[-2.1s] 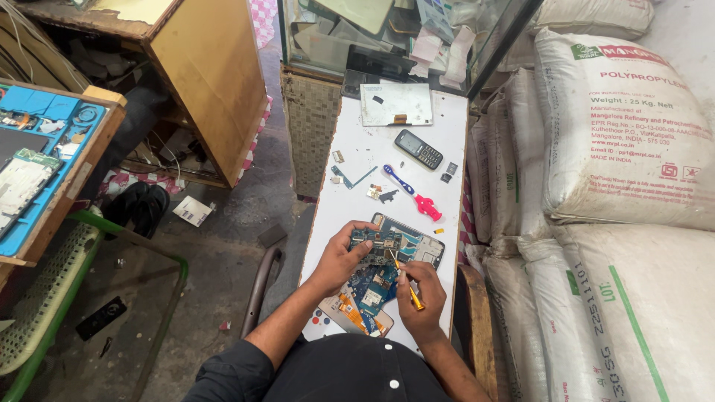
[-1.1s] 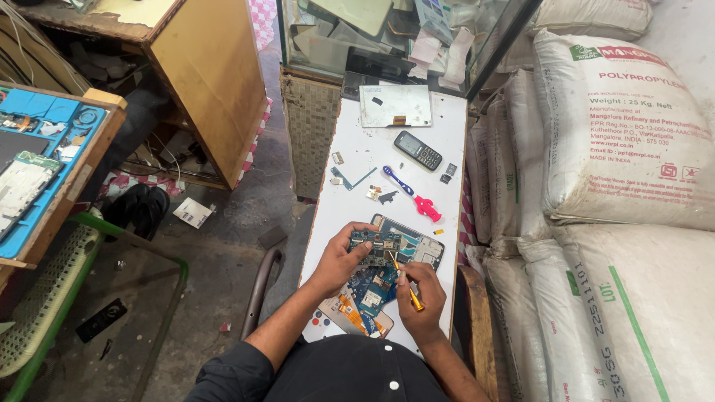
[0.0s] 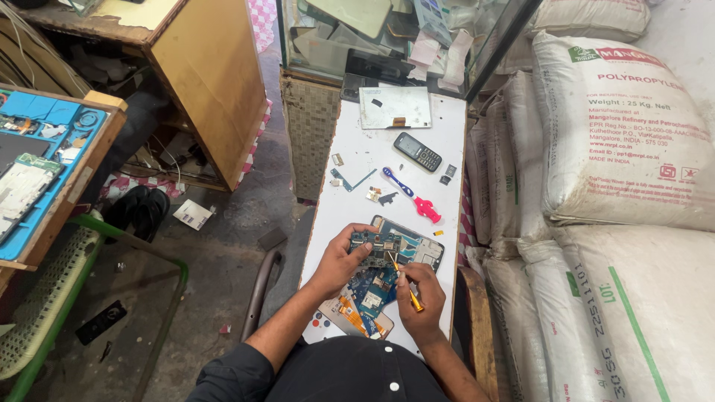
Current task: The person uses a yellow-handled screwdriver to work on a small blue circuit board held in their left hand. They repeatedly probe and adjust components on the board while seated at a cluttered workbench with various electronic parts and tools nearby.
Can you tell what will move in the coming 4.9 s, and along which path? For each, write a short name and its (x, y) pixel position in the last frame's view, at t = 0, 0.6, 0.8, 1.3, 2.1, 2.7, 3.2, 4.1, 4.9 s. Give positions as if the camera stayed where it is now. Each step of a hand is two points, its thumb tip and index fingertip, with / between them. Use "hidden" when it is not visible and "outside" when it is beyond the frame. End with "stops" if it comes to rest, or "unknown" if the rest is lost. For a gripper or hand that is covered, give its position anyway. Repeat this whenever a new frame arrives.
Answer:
small blue circuit board: (375, 250) (376, 251) (375, 251) (375, 251) (375, 249) (376, 251) (376, 250) (384, 257) (390, 254)
yellow-handled screwdriver: (407, 286) (406, 284) (402, 285) (404, 284) (404, 284) (408, 283) (413, 280) (456, 271) (429, 274)
left hand: (371, 246)/(376, 234) (372, 246)/(377, 234) (372, 245)/(377, 233) (371, 245)/(376, 234) (370, 245)/(375, 233) (373, 249)/(376, 234) (376, 253)/(372, 238) (381, 257)/(376, 247) (383, 254)/(370, 249)
right hand: (401, 277)/(401, 272) (401, 276)/(400, 269) (396, 279)/(394, 269) (399, 278)/(396, 267) (399, 277)/(397, 268) (401, 276)/(400, 267) (409, 275)/(408, 267) (449, 275)/(455, 267) (424, 271)/(430, 257)

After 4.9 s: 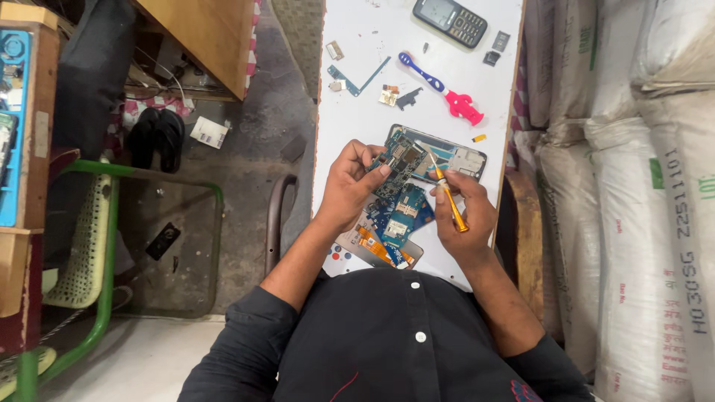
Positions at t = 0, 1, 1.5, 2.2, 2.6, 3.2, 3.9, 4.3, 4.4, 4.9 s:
small blue circuit board: (395, 169) (390, 164) (403, 181) (403, 179) (405, 179) (404, 179) stops
yellow-handled screwdriver: (448, 195) (450, 195) (457, 192) (460, 191) (462, 191) (461, 188) stops
left hand: (387, 169)/(369, 165) (379, 166)/(365, 159) (391, 185)/(382, 173) outside/(387, 380) outside (297, 175)/(291, 158) (311, 150)/(328, 157) stops
right hand: (440, 191)/(450, 172) (433, 179)/(431, 160) (421, 187)/(438, 172) (424, 185)/(440, 172) (425, 186)/(443, 173) (427, 186)/(439, 171) (428, 182)/(438, 164) stops

